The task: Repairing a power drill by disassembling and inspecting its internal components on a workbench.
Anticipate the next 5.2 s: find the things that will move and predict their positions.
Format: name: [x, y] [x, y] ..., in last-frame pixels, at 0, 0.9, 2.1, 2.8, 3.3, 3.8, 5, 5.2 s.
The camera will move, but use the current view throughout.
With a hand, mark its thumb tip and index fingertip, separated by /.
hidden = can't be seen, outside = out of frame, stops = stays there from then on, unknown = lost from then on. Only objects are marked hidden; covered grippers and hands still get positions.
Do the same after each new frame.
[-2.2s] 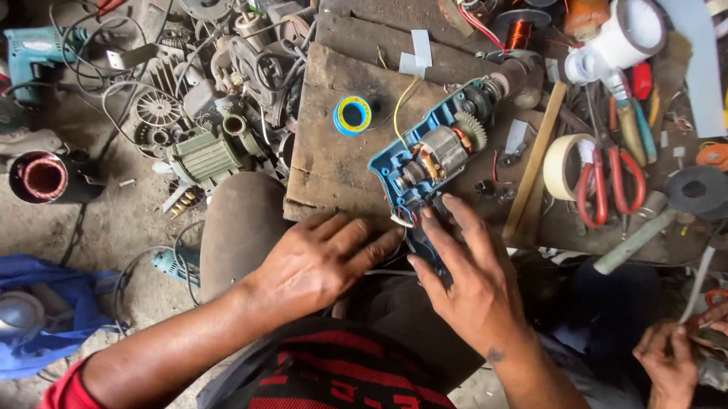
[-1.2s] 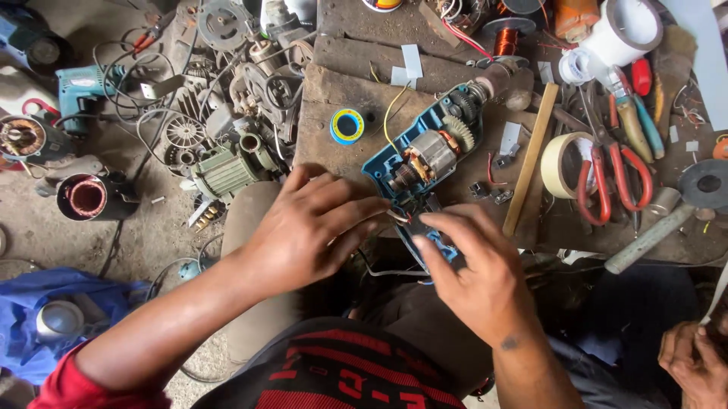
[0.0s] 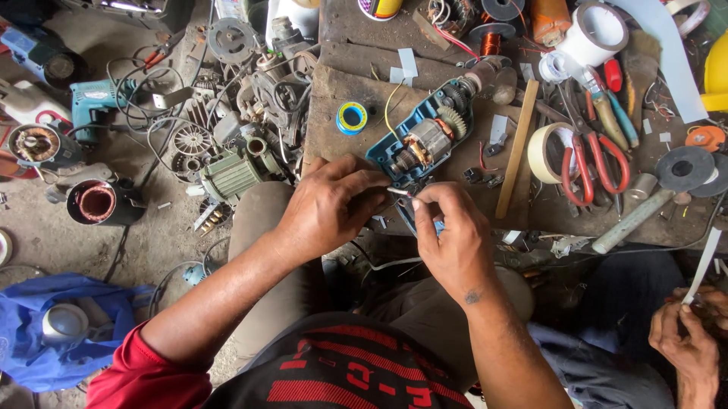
left hand: [385, 197]/[388, 183] [390, 201]/[388, 194] [379, 190]/[397, 183] [372, 198]/[385, 193] [363, 195]/[374, 189] [364, 193]/[375, 183] [357, 217]/[365, 235] [369, 187]/[370, 189]
right hand: [422, 202]/[422, 201] [408, 197]/[414, 204] [403, 195]/[401, 189] [404, 209]/[394, 193] [405, 213]/[389, 189] [401, 210]/[390, 198] [406, 222]/[403, 201] [409, 221]/[407, 202]

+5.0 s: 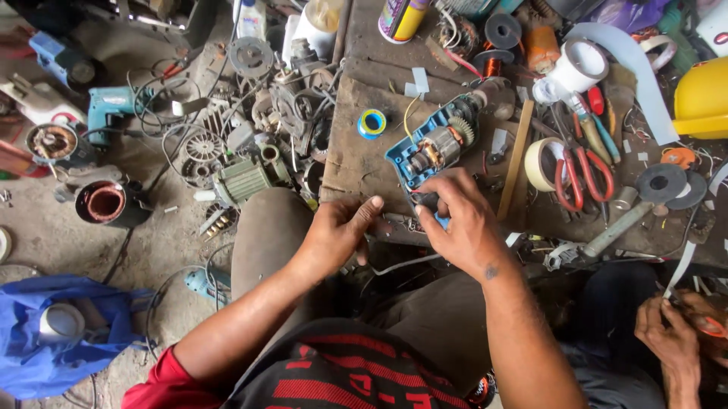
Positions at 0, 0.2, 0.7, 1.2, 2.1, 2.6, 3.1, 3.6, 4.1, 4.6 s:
opened blue power drill: [438, 148] [442, 148] [448, 146] [449, 144] [426, 124] [432, 126] [436, 128] [440, 135] [452, 135] [456, 146]
short piece of thin solder wire: hidden hidden [400, 147] [395, 140] [377, 111] [392, 108] [389, 118] [391, 126] hidden hidden
left hand: [383, 200]/[387, 220] [392, 177]/[391, 180] [420, 159]/[419, 155] [405, 155]/[397, 153] [387, 139]/[385, 140] [399, 138]/[398, 125] [400, 136]/[400, 135] [399, 142]/[397, 140] [407, 156]/[409, 152] [410, 162]/[394, 154]
right hand: [424, 209]/[423, 188] [427, 208]/[426, 190] [437, 204]/[439, 184] [432, 195]/[424, 182] [419, 173]/[411, 163] [419, 180]/[405, 169] [414, 187]/[407, 172] [404, 193]/[405, 168] [404, 202]/[410, 174] [408, 211]/[417, 185]

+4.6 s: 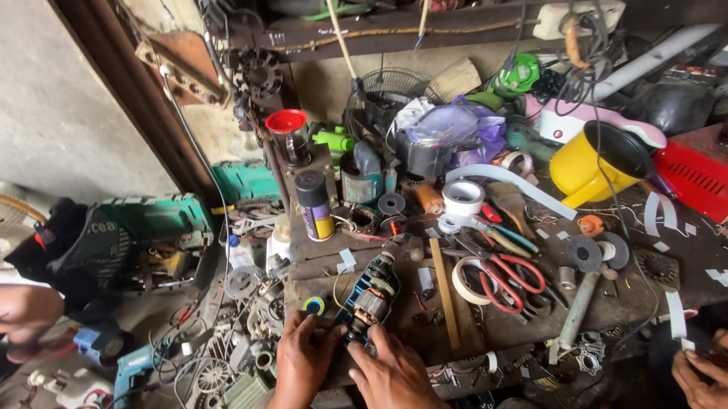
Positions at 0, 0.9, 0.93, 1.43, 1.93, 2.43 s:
left hand: [343, 329]/[330, 327] [314, 343]/[314, 331] [313, 343]/[314, 331] [333, 331]/[333, 306] [339, 335]/[349, 315] [326, 320]/[324, 319]
right hand: [354, 374]/[351, 348] [357, 368]/[346, 348] [357, 366]/[344, 347] [349, 367]/[345, 339] [362, 343]/[366, 316] [353, 362]/[346, 336]

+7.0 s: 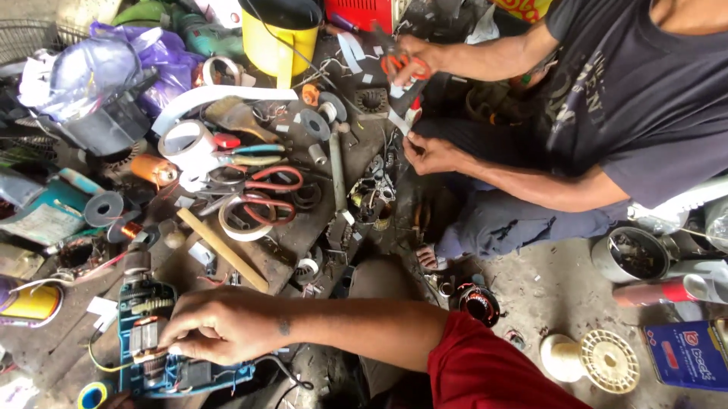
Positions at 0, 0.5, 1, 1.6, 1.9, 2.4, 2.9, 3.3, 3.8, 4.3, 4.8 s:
flat wooden stick: [222, 249] [222, 249] [222, 249] [222, 249] [222, 249] [222, 249] [222, 249] [222, 249] [216, 251] [205, 285] [158, 361]
right hand: [176, 353]/[161, 349] [194, 335]/[187, 330] [198, 326]/[196, 325] outside outside outside outside outside [230, 273]/[237, 259] [164, 360]/[144, 350] outside

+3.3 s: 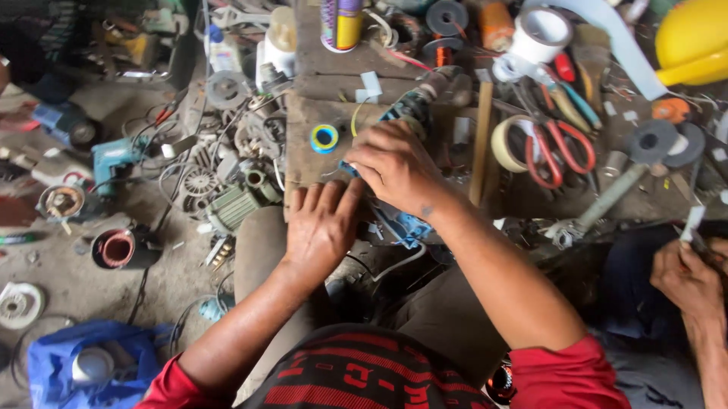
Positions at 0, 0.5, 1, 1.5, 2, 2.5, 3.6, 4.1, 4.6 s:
flat wooden stick: [481, 142] [478, 139] [535, 182] [434, 182] [425, 188] [416, 205] [438, 201] [430, 204] [422, 219]
short piece of thin solder wire: [330, 173] [334, 157] [338, 142] hidden hidden hidden hidden [333, 134] [336, 135]
left hand: [353, 206]/[360, 183] [334, 168]/[335, 150] [347, 157]/[345, 155] [342, 158]/[341, 153] [342, 154]/[343, 152] [341, 158]/[342, 155] [343, 151]/[342, 147] [351, 142]/[351, 144] [353, 147]/[348, 151]
right hand: [353, 160]/[347, 162] [478, 169]/[489, 165] [445, 189]/[447, 168] [372, 173]/[365, 169] [366, 174]/[359, 169] [366, 181]/[358, 177] [380, 170]/[374, 166] [376, 169]/[371, 166] [376, 175]/[371, 170]

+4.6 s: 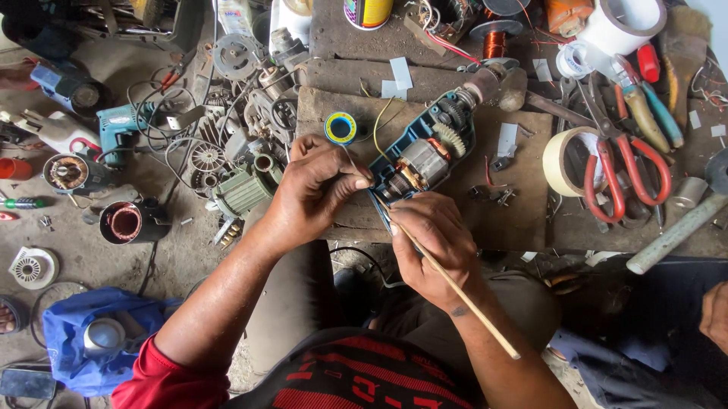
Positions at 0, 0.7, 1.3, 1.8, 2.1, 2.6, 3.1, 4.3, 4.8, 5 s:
flat wooden stick: [450, 282] [443, 295] [464, 275] [462, 183] [495, 190] [499, 231] [496, 216] [507, 224] [542, 250] [521, 244]
left hand: [370, 181]/[364, 184] [395, 177]/[391, 177] [367, 186]/[362, 178] [364, 192]/[356, 188] [355, 193]/[349, 186] [342, 221]/[347, 224] [364, 234]/[369, 226] [369, 236]/[365, 223] [364, 236]/[366, 227] [368, 240]/[382, 229]
right hand: [397, 222]/[392, 217] [396, 226]/[391, 224] [406, 226]/[400, 215] [392, 195]/[397, 195] [400, 198]/[396, 195] [411, 222]/[407, 223] [404, 205]/[410, 218] [421, 202]/[415, 212] [451, 209]/[442, 213] [435, 205]/[428, 204]

